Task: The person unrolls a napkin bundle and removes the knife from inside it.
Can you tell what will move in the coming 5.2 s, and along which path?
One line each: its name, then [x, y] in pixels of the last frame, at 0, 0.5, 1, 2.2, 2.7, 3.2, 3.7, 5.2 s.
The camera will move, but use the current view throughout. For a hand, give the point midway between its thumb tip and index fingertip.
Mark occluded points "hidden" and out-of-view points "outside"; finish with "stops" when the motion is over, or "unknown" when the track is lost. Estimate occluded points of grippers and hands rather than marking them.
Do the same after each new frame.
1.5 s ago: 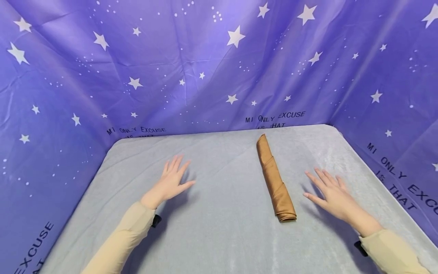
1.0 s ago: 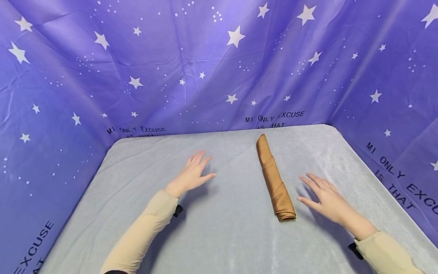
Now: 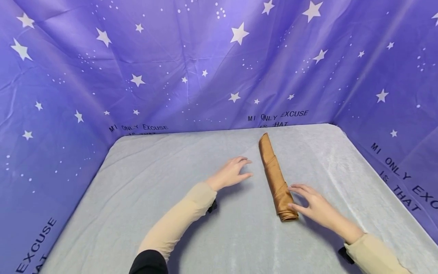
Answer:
left hand: [256, 168] [270, 169] [280, 172] [281, 178] stops
right hand: [292, 199] [288, 201] [285, 204] [282, 208] [283, 209] [285, 204] [292, 200] [314, 197]

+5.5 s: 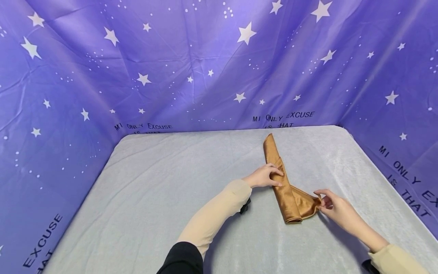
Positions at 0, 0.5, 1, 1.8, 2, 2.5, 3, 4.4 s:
right hand: [321, 201] [325, 205] [332, 208] [326, 208] [321, 211] [317, 216] stops

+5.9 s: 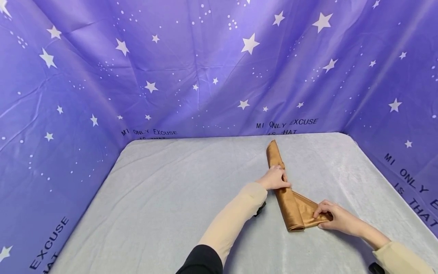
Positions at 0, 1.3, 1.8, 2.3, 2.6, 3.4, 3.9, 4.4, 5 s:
golden brown satin napkin: [287, 196] [281, 197] [278, 197] stops
left hand: [293, 185] [275, 182] [268, 182] [266, 180] [266, 177] [280, 178] [280, 181] [280, 182] [279, 186]

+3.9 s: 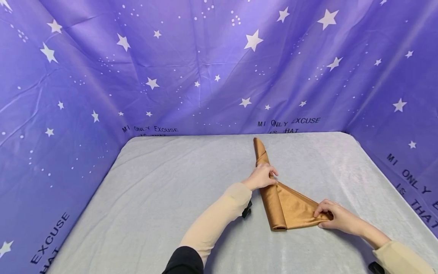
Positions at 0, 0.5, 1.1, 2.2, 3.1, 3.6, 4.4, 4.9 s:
golden brown satin napkin: [278, 196] [278, 197] [277, 197] [277, 196] [274, 198] [271, 197] stops
left hand: [281, 180] [281, 182] [280, 185] [277, 183] [265, 178] [257, 178] [249, 181] [248, 179]

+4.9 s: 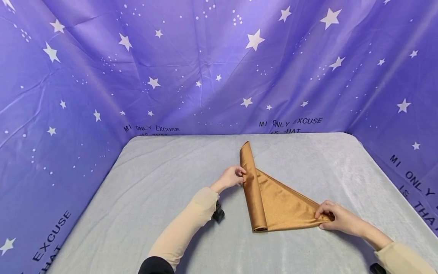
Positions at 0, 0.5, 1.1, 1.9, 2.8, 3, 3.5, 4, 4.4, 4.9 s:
left hand: [249, 179] [260, 175] [266, 179] [264, 184] [260, 182] [257, 181] [255, 178] [247, 176] [241, 177] [235, 178]

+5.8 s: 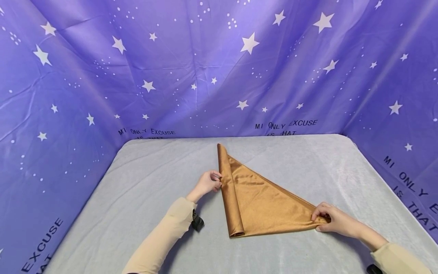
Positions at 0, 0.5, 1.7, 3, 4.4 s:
left hand: [223, 182] [231, 182] [241, 191] [235, 192] [221, 192]

